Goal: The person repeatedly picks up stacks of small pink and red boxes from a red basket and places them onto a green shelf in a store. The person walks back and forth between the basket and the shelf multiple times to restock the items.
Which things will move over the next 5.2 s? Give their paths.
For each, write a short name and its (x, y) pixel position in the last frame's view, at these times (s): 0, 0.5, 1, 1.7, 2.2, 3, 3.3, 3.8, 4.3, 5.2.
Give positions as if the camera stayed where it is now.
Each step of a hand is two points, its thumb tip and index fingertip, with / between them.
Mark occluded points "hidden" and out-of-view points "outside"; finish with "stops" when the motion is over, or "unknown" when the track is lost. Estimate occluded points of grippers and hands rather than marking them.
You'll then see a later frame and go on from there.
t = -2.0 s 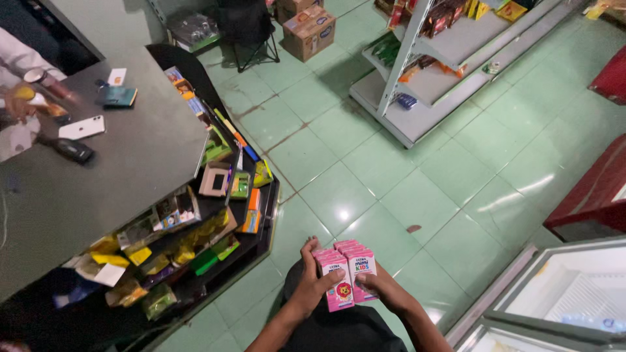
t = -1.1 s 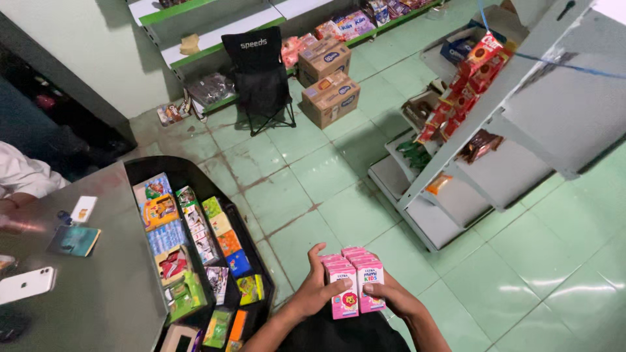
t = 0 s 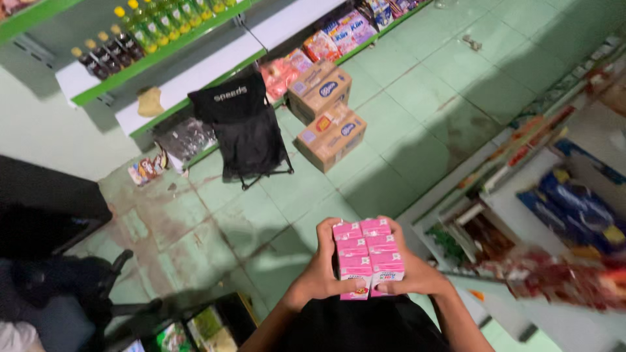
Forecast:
six-carton bundle of pink milk boxes: (368, 256) (367, 115) (397, 19) outside outside outside outside outside outside outside
left hand: (362, 281)/(339, 218) (363, 134)/(346, 104) (391, 32)/(393, 13) outside outside outside outside outside outside outside
right hand: (380, 285)/(383, 218) (377, 142)/(373, 108) (396, 51)/(409, 21) outside outside outside outside outside outside outside

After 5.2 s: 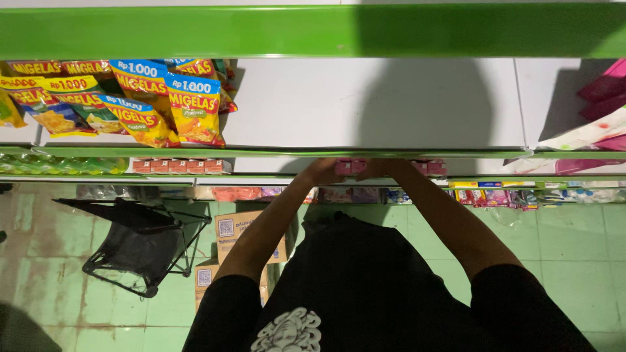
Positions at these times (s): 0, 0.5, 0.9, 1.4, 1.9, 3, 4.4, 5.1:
left hand: (351, 168)/(359, 160) (340, 196)/(324, 158) (334, 258)/(296, 241) outside outside outside outside outside
right hand: (358, 183)/(353, 154) (348, 200)/(369, 167) (375, 246)/(383, 221) (343, 325)/(333, 304) outside outside outside outside

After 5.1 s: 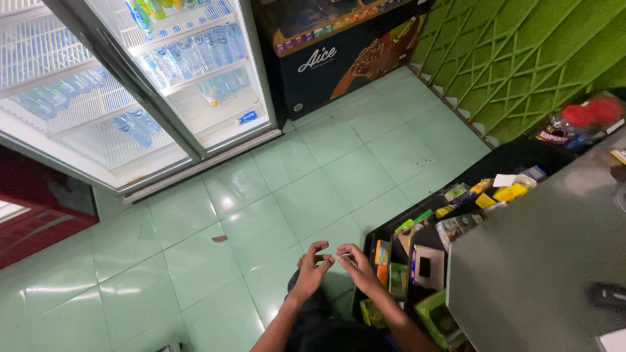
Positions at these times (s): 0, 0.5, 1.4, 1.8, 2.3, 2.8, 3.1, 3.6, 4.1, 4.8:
left hand: (331, 262)/(326, 247) (320, 154)/(318, 145) (367, 52)/(364, 48) (372, 12)/(369, 8) outside outside outside outside outside outside
right hand: (341, 261)/(338, 253) (335, 154)/(332, 152) (387, 37)/(384, 40) (395, 7)/(393, 13) outside outside outside outside outside outside

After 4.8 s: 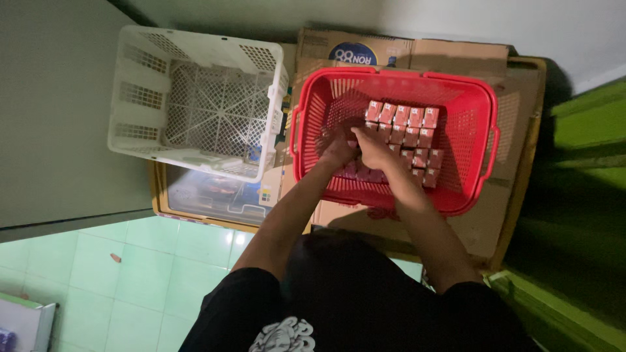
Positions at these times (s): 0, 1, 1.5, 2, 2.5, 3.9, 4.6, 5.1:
three-carton bundle of pink milk boxes: (353, 146) (221, 246) outside outside outside outside outside outside
left hand: (360, 151)/(348, 145) (225, 280)/(174, 220) outside outside outside outside outside outside
right hand: (370, 151)/(354, 129) (242, 280)/(224, 208) outside outside outside outside outside outside

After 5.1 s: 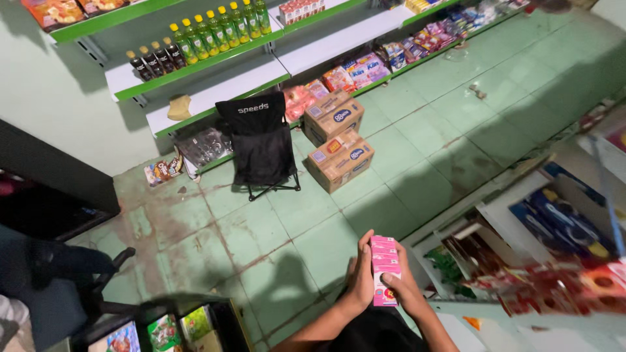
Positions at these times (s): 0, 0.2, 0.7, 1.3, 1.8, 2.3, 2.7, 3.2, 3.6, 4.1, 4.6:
three-carton bundle of pink milk boxes: (385, 269) (377, 212) (403, 110) (459, 31) outside outside outside outside outside outside outside
left hand: (365, 248)/(372, 233) (356, 196)/(363, 187) (383, 105)/(385, 104) (460, 47)/(447, 32) outside (425, 0)/outside outside outside outside outside (407, 39)/(390, 48)
right hand: (385, 276)/(388, 243) (378, 219)/(378, 196) (400, 114)/(399, 103) (460, 40)/(457, 43) (459, 4)/outside outside outside outside outside outside (423, 11)/(415, 10)

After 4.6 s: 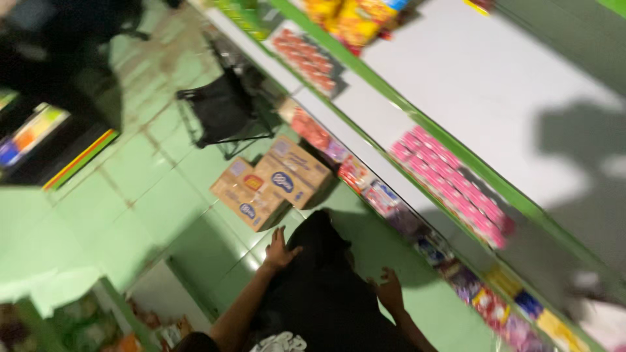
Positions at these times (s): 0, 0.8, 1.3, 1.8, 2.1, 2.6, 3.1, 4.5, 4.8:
left hand: (303, 248)/(282, 223) (183, 290)/(164, 285) (125, 287)/(108, 288) (59, 228)/(47, 235) (25, 200)/(20, 208) outside outside outside outside
right hand: (365, 271)/(382, 257) (211, 234)/(220, 215) (153, 234)/(166, 219) (54, 182)/(66, 176) (15, 165)/(25, 161) outside outside outside outside

